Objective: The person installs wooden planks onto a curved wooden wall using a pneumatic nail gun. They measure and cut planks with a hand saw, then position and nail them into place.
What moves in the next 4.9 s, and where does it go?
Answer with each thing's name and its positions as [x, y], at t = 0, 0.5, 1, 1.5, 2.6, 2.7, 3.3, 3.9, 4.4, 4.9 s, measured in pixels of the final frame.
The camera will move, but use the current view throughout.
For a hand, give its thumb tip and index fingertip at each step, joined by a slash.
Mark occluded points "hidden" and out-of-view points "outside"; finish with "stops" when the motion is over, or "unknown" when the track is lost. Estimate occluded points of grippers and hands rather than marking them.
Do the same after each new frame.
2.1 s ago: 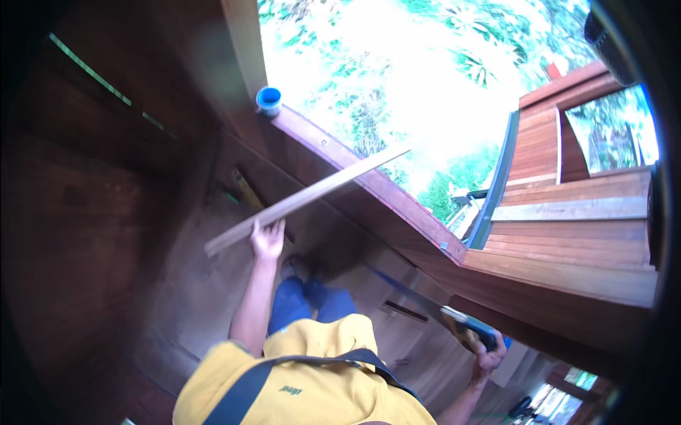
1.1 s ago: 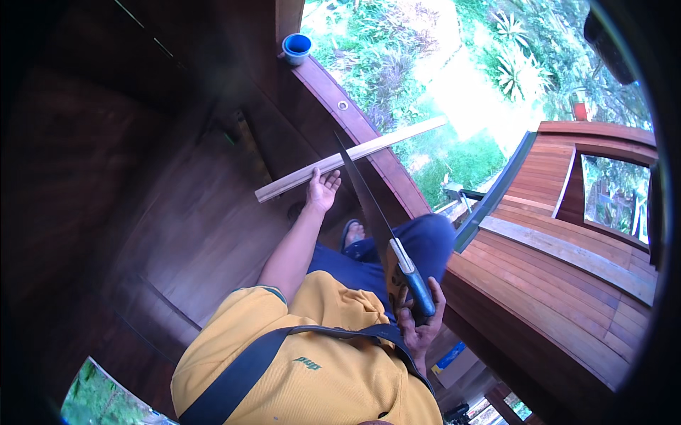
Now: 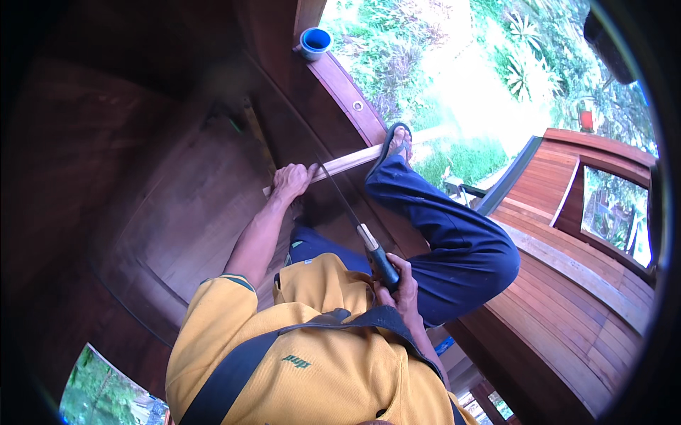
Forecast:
hand saw: [356, 221] [340, 195] [331, 178] [337, 189] [352, 209] [367, 220] [372, 219] [370, 179] [355, 158] [356, 161]
long wooden strip: [358, 158] [359, 161] [359, 161] [357, 164] [354, 162] [359, 162] [362, 164] [377, 152] [372, 148] [370, 150]
left hand: [317, 166]/[302, 179] [318, 173]/[305, 188] [312, 169]/[303, 183] [318, 175]/[311, 191] [317, 175]/[310, 186] [318, 178]/[311, 189] [313, 181]/[308, 194] [339, 160]/[329, 170] [341, 169]/[333, 178] [345, 168]/[337, 177]
right hand: [379, 282]/[390, 254] [361, 239]/[367, 212] [353, 211]/[358, 190] [359, 223]/[363, 199] [378, 254]/[378, 226] [394, 263]/[394, 236] [384, 265]/[384, 231] [379, 217]/[382, 194] [371, 183]/[371, 163] [369, 183]/[371, 164]

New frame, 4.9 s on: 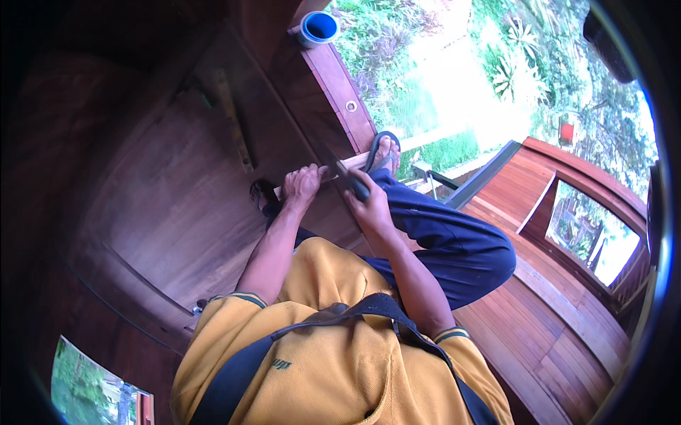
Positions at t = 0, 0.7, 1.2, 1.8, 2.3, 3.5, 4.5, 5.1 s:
hand saw: [340, 170] [359, 193] [367, 206] [383, 238] [375, 236] [496, 226] [167, 358] [86, 271]
long wooden strip: [359, 161] [356, 167] [365, 173] [366, 175] [376, 177] [247, 336] [325, 323] [188, 328]
short wooden piece: hidden hidden hidden hidden [302, 177] [161, 293] [283, 300] [215, 329]
left hand: [324, 167]/[314, 174] [329, 165]/[318, 172] [330, 165]/[319, 170] [333, 165]/[321, 170] [316, 162]/[305, 167] [190, 306]/[182, 288] [277, 295]/[287, 296] [208, 327]/[210, 324]
right hand: [353, 196]/[356, 175] [377, 228]/[381, 204] [388, 247]/[392, 222] [407, 290]/[414, 263] [393, 277]/[399, 250] [456, 335]/[491, 315] [167, 339]/[138, 325] [80, 266]/[73, 260]

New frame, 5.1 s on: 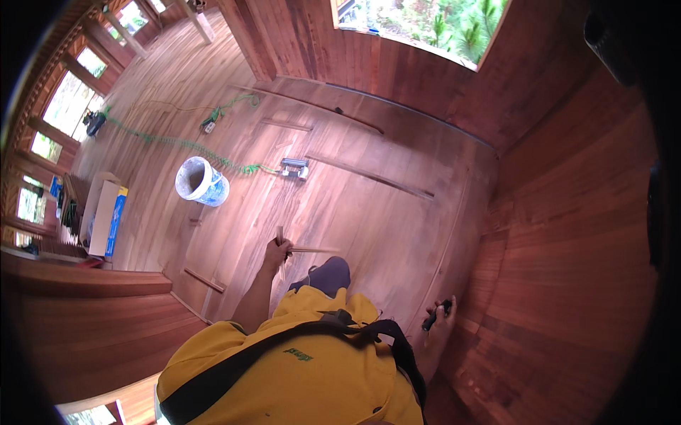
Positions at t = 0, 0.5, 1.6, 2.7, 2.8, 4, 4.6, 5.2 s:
hand saw: [430, 320] [446, 237] [430, 104] [421, 101] [421, 101] hidden hidden hidden
long wooden strip: [311, 251] [345, 154] [389, 82] [390, 73] stops
short wooden piece: [281, 244] [330, 155] [367, 80] [405, 102] [409, 100] [469, 156] [494, 164] [469, 186]
left hand: [289, 244]/[289, 245] [333, 161]/[327, 153] [371, 84]/[373, 79] [411, 100]/[402, 103] [415, 99]/[408, 103] [471, 151]/[475, 151] [495, 163]/[500, 165] [479, 185]/[478, 188]
right hand: [440, 307]/[452, 296] [455, 237]/[468, 238] [433, 100]/[440, 106] [433, 117]/[435, 123] [434, 119]/[435, 126] [435, 185]/[432, 190] [462, 175]/[467, 184] [462, 190]/[462, 200]

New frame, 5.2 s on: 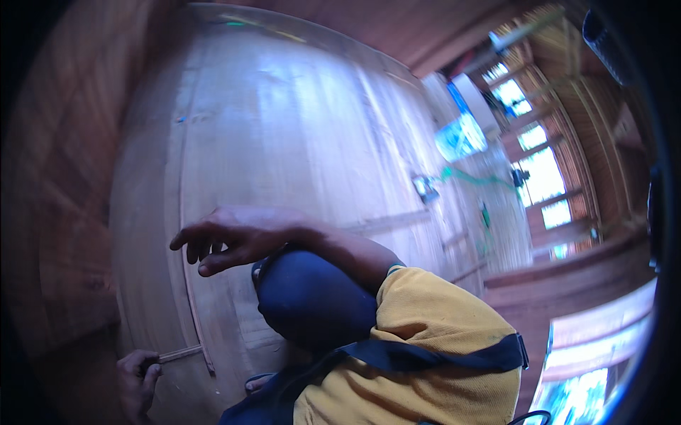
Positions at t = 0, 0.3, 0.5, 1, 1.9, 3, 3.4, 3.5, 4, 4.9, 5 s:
short wooden piece: [176, 355] [206, 320] [234, 358] [233, 301] [225, 279] [294, 222] [299, 220] [296, 221] [290, 225] [284, 205] [287, 201]
pneumatic nail gun: [426, 188] [426, 188] [426, 188] [428, 185] [414, 185] [324, 209] [328, 208] [328, 207] [321, 213] [332, 212] [334, 209]
green coiled air hose: [468, 178] [468, 178] [468, 178] [468, 178] [458, 176] [427, 234] [423, 238] [422, 237] [424, 234] [420, 242] [419, 244]
left hand: [155, 373]/[153, 364] [166, 335]/[164, 326] [194, 361]/[196, 361] [188, 348]/[191, 347] [172, 318]/[177, 317] [302, 251]/[277, 250] [304, 253]/[275, 259] [302, 253]/[274, 263] [297, 259]/[272, 264] [303, 239]/[276, 228] [302, 237]/[278, 225]
right hand: [209, 281]/[183, 256] [309, 218]/[299, 196] [364, 187]/[362, 177] [419, 193]/[417, 191] [421, 192]/[421, 181] [323, 203]/[319, 208] [321, 206]/[318, 211] [321, 207]/[318, 212] [317, 209]/[314, 214] [344, 207]/[332, 202] [347, 208]/[336, 202]

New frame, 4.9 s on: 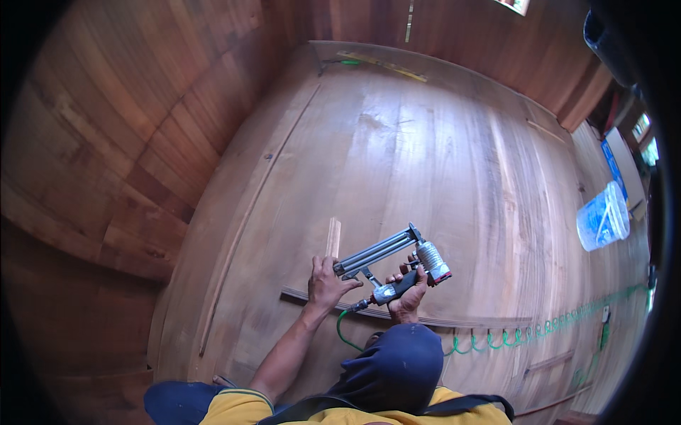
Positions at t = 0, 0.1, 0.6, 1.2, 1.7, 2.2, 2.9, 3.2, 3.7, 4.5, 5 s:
short wooden piece: [333, 241] [336, 238] [343, 251] [356, 266] [315, 243] [320, 230] stops
pneumatic nail gun: [396, 266] [398, 264] [405, 262] [404, 256] [398, 269] [396, 266] [420, 268] stops
green coiled air hose: [511, 337] [508, 338] [496, 330] [504, 328] [498, 331] [485, 333] [522, 327] stops
left hand: [360, 283]/[337, 263] [360, 281]/[339, 260] [349, 281]/[340, 268] [361, 287]/[354, 279] [295, 249]/[292, 248] [296, 258]/[281, 233] [224, 296]/[220, 298] [266, 287]/[264, 288] [367, 297]/[353, 286] [331, 273]/[319, 269] [419, 416]/[416, 398]
right hand: [422, 266]/[413, 256] [423, 268]/[415, 257] [429, 269]/[429, 257] [421, 253]/[419, 244] [412, 256]/[404, 256] [418, 264]/[410, 274] outside unknown

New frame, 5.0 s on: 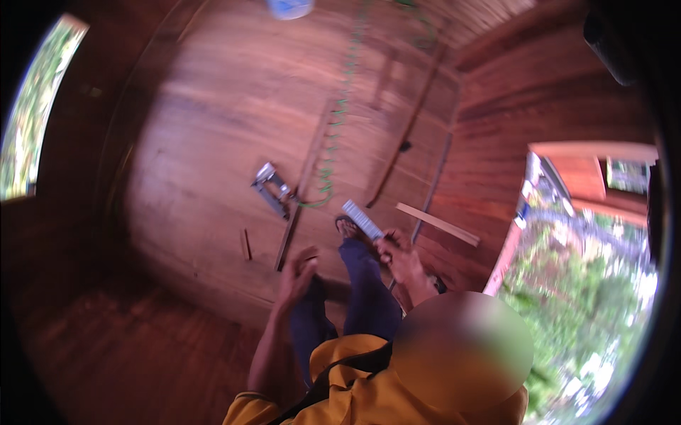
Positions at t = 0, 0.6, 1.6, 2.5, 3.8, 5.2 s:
pneumatic nail gun: [272, 189] [272, 189] [272, 189] [272, 189] [252, 173] [276, 182]
strip of nails: [363, 221] [263, 222] [347, 233] hidden [233, 222] [265, 191]
green coiled air hose: [336, 119] [336, 119] [336, 119] [336, 119] [323, 136] [331, 137]
left hand: [311, 260]/[312, 251] [265, 220]/[268, 219] [343, 241]/[340, 231] [369, 266]/[372, 259] [236, 222]/[237, 220] [266, 191]/[266, 187]
right hand: [380, 242]/[382, 236] [311, 180]/[317, 174] [285, 166]/[289, 157] [280, 227]/[274, 226] [265, 185]/[255, 172] [277, 188]/[278, 184]

